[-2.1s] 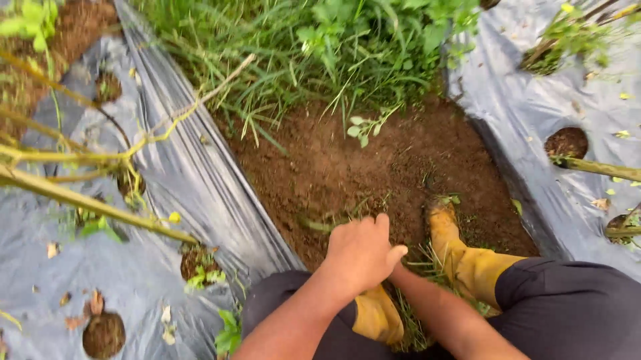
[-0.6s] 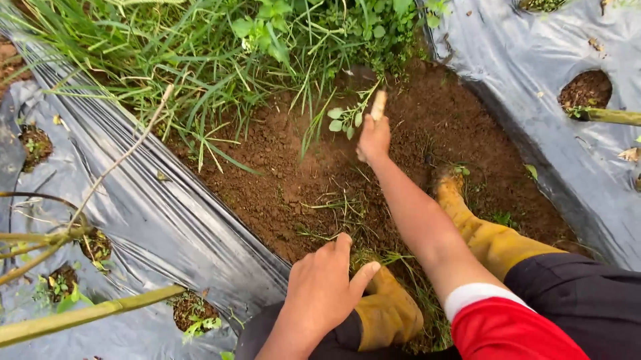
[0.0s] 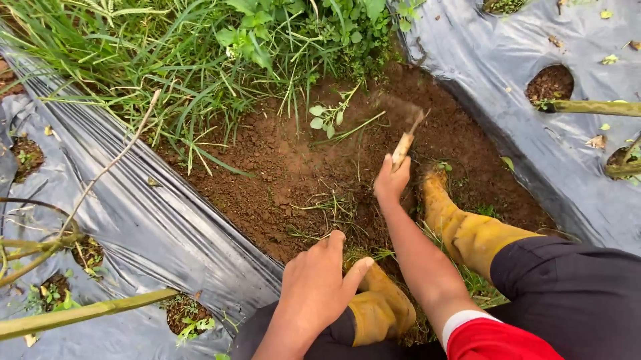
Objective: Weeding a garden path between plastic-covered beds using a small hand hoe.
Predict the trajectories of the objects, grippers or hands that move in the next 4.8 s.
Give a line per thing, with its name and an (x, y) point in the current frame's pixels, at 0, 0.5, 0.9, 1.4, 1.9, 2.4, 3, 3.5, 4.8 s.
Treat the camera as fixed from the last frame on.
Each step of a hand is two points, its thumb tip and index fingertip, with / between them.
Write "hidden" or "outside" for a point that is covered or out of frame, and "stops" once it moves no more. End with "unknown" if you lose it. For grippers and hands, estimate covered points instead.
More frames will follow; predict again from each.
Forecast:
small hand hoe with wooden handle: (406, 140) (391, 134) (393, 75) (386, 123) (396, 88) (391, 125) (426, 133) (419, 129) (399, 49)
weed sprig with pale oval leaves: (329, 117) (329, 117) (329, 117) (347, 124) (323, 119) stops
left hand: (369, 259)/(340, 253) (376, 264)/(345, 254) (373, 263)/(343, 253) (371, 259)/(341, 258) (384, 269)/(356, 244) (440, 202)/(425, 203) (393, 32)/(381, 11) (402, 25)/(406, 7) (328, 98)/(333, 92)
right hand: (390, 157)/(392, 160) (382, 156)/(385, 158) (382, 98)/(388, 100) (379, 143)/(387, 149) (404, 115)/(415, 113) (404, 149)/(413, 145) (430, 156)/(443, 158) (421, 151)/(434, 153) (403, 83)/(409, 72)

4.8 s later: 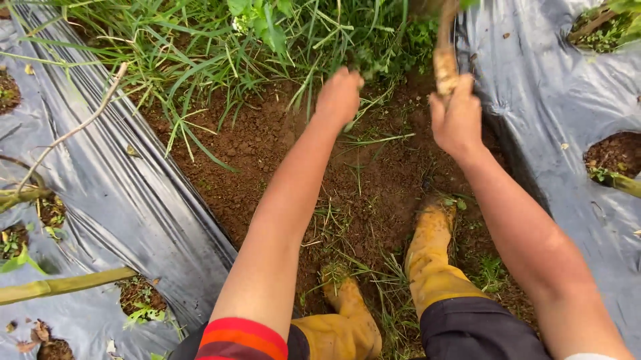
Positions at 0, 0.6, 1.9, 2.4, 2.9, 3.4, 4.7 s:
small hand hoe with wooden handle: (445, 56) (436, 59) (416, 92) (433, 73) (428, 74) (426, 77) (427, 88)
weed sprig with pale oval leaves: (334, 117) (334, 117) (334, 117) (334, 117) (334, 117) (334, 117) (346, 149)
left hand: (347, 92)/(356, 86) (280, 239)/(275, 242) (241, 286)/(233, 267) (238, 287)/(232, 269) (238, 286)/(232, 268) stops
right hand: (437, 99)/(448, 88) (428, 98)/(437, 90) (407, 123)/(419, 131) (421, 101)/(427, 110) (418, 109)/(424, 117) (419, 120)/(424, 123) (420, 128)/(426, 128)

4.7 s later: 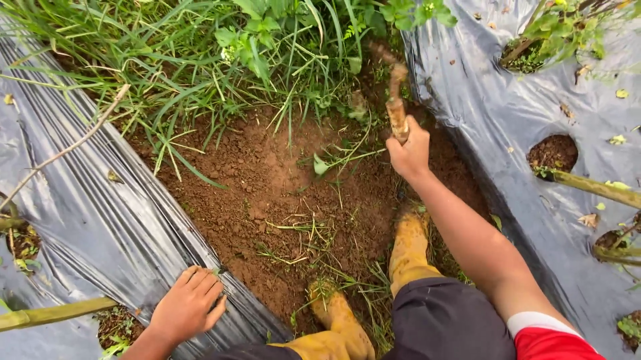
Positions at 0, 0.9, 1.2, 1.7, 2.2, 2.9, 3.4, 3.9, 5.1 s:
small hand hoe with wooden handle: (395, 105) (368, 161) (368, 93) (345, 224) (406, 170) (398, 139) (406, 130) (406, 116) (452, 166)
weed sprig with pale oval leaves: (329, 163) (294, 226) (290, 225) (323, 294) (311, 289) stops
dark green leafy weed cutting: hidden (309, 178) (304, 173) (320, 245) (316, 234) stops
right hand: (392, 140)/(398, 139) (365, 179)/(375, 189) (370, 101)/(365, 132) (361, 235)/(370, 236) (407, 189)/(404, 202) (395, 163)/(403, 168) (401, 152)/(409, 157) (401, 141)/(408, 140) (443, 184)/(450, 190)

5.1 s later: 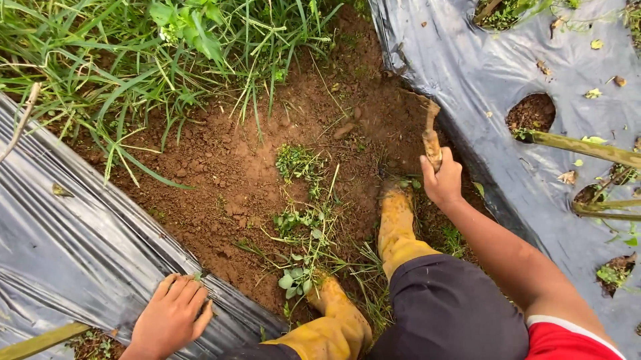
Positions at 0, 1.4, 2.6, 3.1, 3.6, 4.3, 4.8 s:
small hand hoe with wooden handle: (431, 137) (389, 119) (346, 90) (353, 68) (353, 67) (343, 62) (336, 67)
right hand: (423, 157)/(431, 162) (382, 141)/(386, 142) (344, 121)/(353, 117) (353, 99)/(364, 102) (352, 100)/(353, 101) (338, 84)/(341, 98) (330, 89)/(330, 97)

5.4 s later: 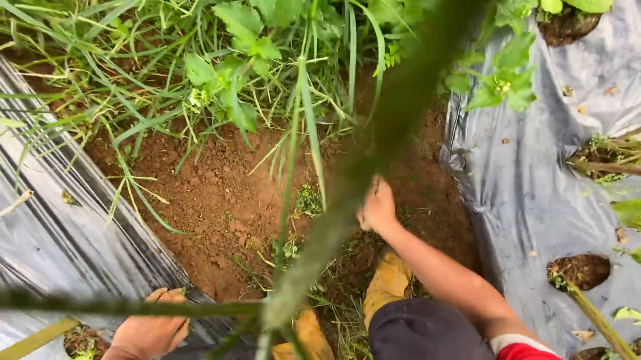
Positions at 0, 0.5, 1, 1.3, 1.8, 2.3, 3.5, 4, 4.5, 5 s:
small hand hoe with wooden handle: (362, 158) (344, 178) (370, 129) (387, 122) (384, 125) (378, 114) (347, 258) (380, 142) (372, 158) (352, 139)
left hand: (190, 330)/(186, 313) (190, 323)/(181, 309) (190, 318)/(186, 312) (191, 325)/(185, 305) (189, 322)/(184, 309) (190, 318)/(183, 306) (186, 315)/(189, 292) (237, 243)/(227, 228) (265, 313)/(266, 287) (250, 304)/(260, 283)
right hand: (376, 181)/(367, 179) (339, 202)/(341, 209) (353, 154)/(350, 150) (370, 142)/(373, 138) (366, 146)/(367, 149) (364, 136)/(360, 139) (354, 282)/(367, 285) (368, 160)/(357, 168) (358, 177)/(354, 185) (337, 159)/(330, 165)

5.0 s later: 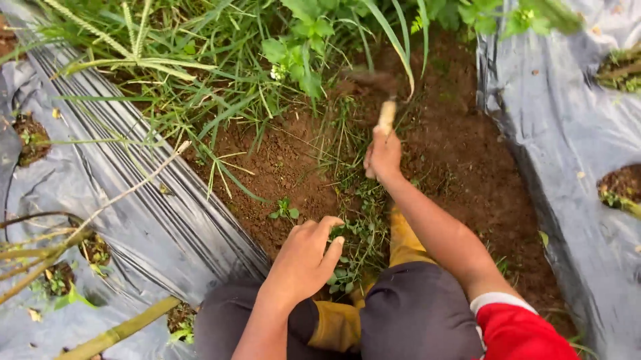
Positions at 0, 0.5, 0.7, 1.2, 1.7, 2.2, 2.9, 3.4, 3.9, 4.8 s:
small hand hoe with wooden handle: (389, 108) (394, 102) (380, 84) (386, 80) (391, 122) (393, 109) (368, 93) (373, 102) (364, 143) (333, 159)
left hand: (341, 238)/(342, 227) (348, 244)/(337, 228) (345, 242)/(334, 224) (350, 248)/(338, 228) (321, 254)/(307, 229) (332, 247)/(323, 227) (333, 248)/(323, 225) (334, 250)/(325, 227) stops
right hand: (378, 129)/(373, 136) (379, 120)/(378, 119) (368, 102)/(364, 105) (377, 99)/(373, 103) (382, 145)/(383, 152) (380, 128)/(377, 132) (359, 117)/(359, 120) (365, 127)/(365, 129) (366, 166)/(371, 171) (336, 178)/(343, 183)

